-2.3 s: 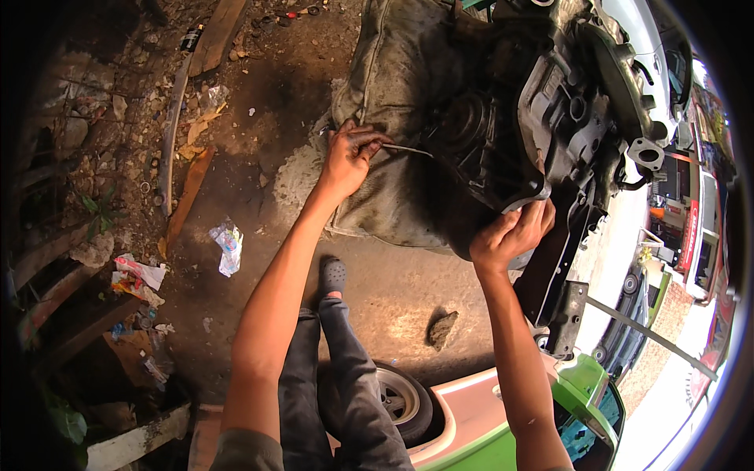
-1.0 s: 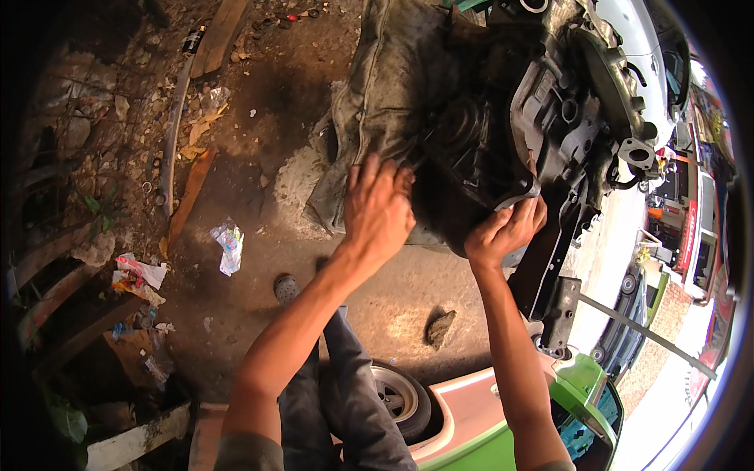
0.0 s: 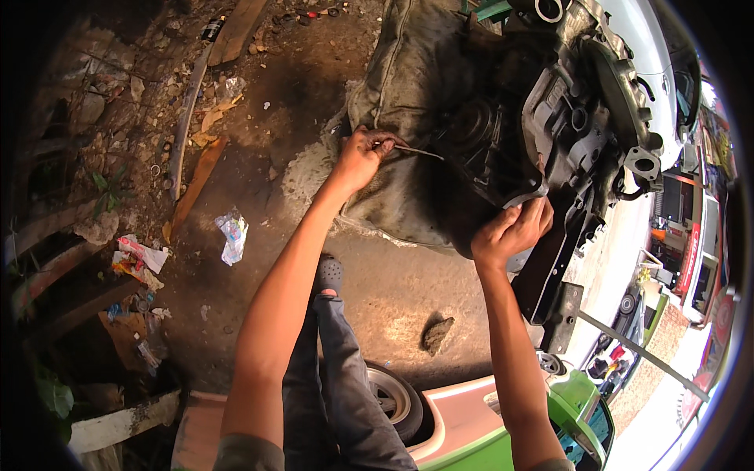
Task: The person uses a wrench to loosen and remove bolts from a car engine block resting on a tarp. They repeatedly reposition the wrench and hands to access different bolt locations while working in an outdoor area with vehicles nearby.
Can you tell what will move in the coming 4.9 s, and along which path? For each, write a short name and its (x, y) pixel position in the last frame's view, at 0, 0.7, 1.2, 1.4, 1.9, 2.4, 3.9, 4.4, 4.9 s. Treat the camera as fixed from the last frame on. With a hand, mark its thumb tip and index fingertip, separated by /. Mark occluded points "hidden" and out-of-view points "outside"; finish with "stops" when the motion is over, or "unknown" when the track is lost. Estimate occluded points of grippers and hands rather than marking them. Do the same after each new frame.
silver metal wrench: (401, 147) (398, 144) (399, 157) (400, 163) (401, 178) (397, 152) hidden hidden (392, 142)
left hand: (395, 143)/(401, 144) (391, 139)/(399, 139) (437, 211)/(432, 183) (429, 207)/(425, 180) (394, 204)/(396, 171) (380, 155)/(396, 143) (442, 218)/(435, 204) (416, 216)/(410, 192) (388, 142)/(400, 135)

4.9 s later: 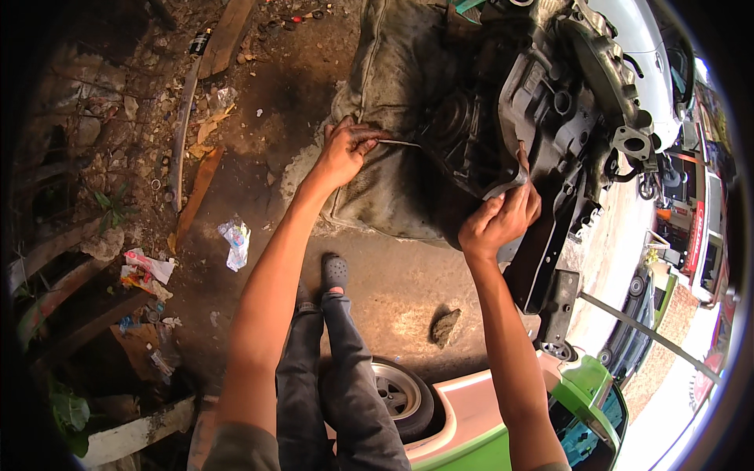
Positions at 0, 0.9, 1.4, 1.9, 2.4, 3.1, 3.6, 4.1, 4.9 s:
silver metal wrench: (379, 140) (382, 142) (388, 144) (390, 155) (392, 166) (385, 146) (388, 155) (391, 166) (365, 153)
left hand: (376, 141)/(387, 133) (368, 147)/(383, 131) (374, 163)/(394, 128) (402, 186)/(399, 171) (387, 184)/(393, 156) (376, 156)/(396, 139) (413, 190)/(408, 182) (389, 190)/(393, 175) (383, 147)/(390, 153)

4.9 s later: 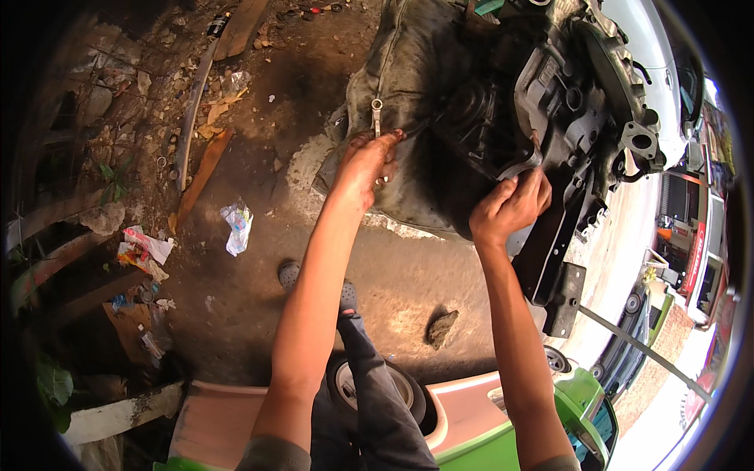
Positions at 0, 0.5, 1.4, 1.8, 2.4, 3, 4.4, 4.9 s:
silver metal wrench: (378, 137) (404, 137) (402, 146) (403, 136) (401, 132) (403, 126) (399, 133) (403, 124)
left hand: (397, 132)/(403, 139) (433, 132)/(427, 135) (404, 148)/(404, 136) (390, 145)/(411, 128) (395, 148)/(412, 117) (396, 141)/(413, 113) (379, 140)/(397, 122) (391, 132)/(402, 123)

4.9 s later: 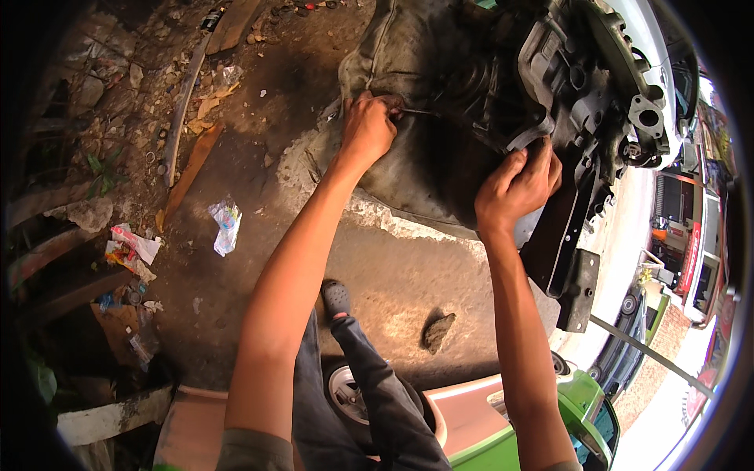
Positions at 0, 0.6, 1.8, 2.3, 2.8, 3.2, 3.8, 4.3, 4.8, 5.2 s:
silver metal wrench: (398, 111) (404, 114) (406, 114) (409, 115) (408, 114) (407, 114) (408, 113) (419, 130) (432, 152) (444, 171)
left hand: (386, 118)/(397, 109) (393, 126)/(405, 103) (394, 127)/(412, 110) (388, 125)/(407, 110) (387, 126)/(410, 109) (395, 123)/(407, 104) (405, 120)/(412, 103) (437, 157)/(442, 135) (443, 177)/(462, 158) (435, 176)/(458, 158)
right hand: (518, 145)/(542, 128) (519, 149)/(545, 133) (521, 154)/(550, 140) (522, 160)/(549, 146) (524, 159)/(552, 146) (523, 159)/(550, 147) (523, 160)/(555, 145) (519, 155)/(550, 141) (518, 148)/(547, 134) (518, 148)/(546, 134)

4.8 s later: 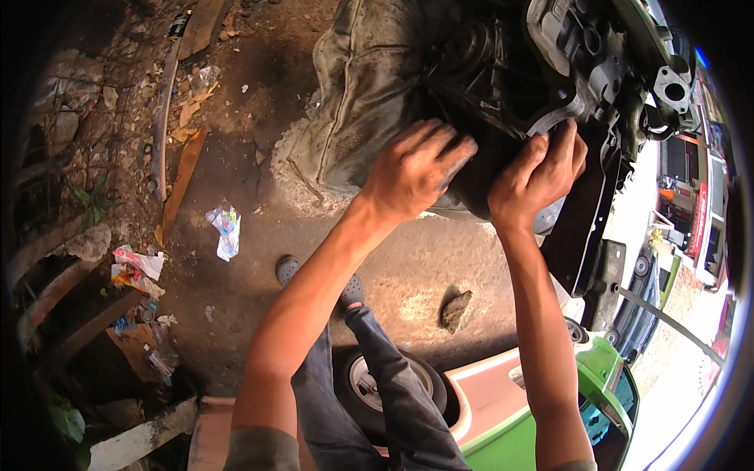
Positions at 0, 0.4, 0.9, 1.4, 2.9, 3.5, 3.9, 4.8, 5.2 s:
silver metal wrench: (432, 134) (448, 157) (436, 156) (383, 130) (392, 94) (422, 127) hidden hidden hidden
left hand: (447, 163)/(467, 140) (438, 162)/(463, 140) (432, 187)/(452, 163) (341, 139)/(363, 114) (382, 102)/(403, 78) (434, 124)/(430, 107) (422, 129)/(420, 119) (417, 131)/(408, 129) (402, 135)/(407, 140)
right hand: (534, 127)/(564, 108) (534, 127)/(563, 107) (533, 128)/(563, 106) (534, 127)/(561, 105) (534, 128)/(559, 107) (520, 139)/(539, 101) (515, 137)/(522, 101) (469, 51)/(455, 36) (449, 50)/(437, 40)

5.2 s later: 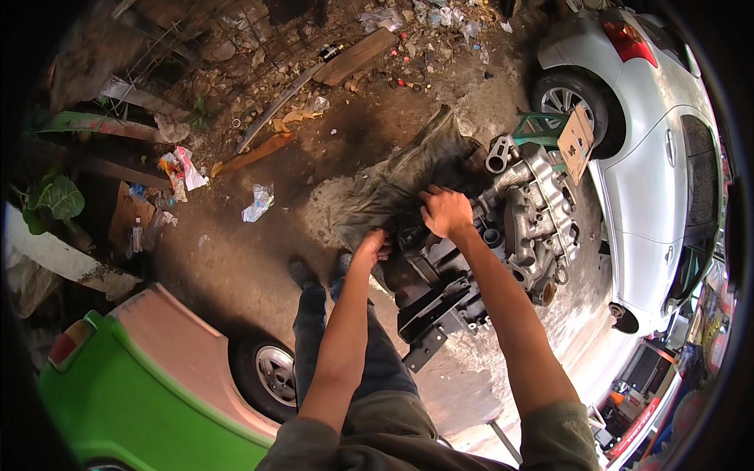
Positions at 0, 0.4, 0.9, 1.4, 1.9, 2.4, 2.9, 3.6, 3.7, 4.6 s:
left hand: (387, 231)/(387, 235) (385, 219)/(382, 220) (387, 218)/(393, 222) (388, 220)/(397, 225) (397, 248)/(399, 249) (397, 254)/(395, 253) (387, 234)/(387, 234) (388, 224)/(386, 222) stops

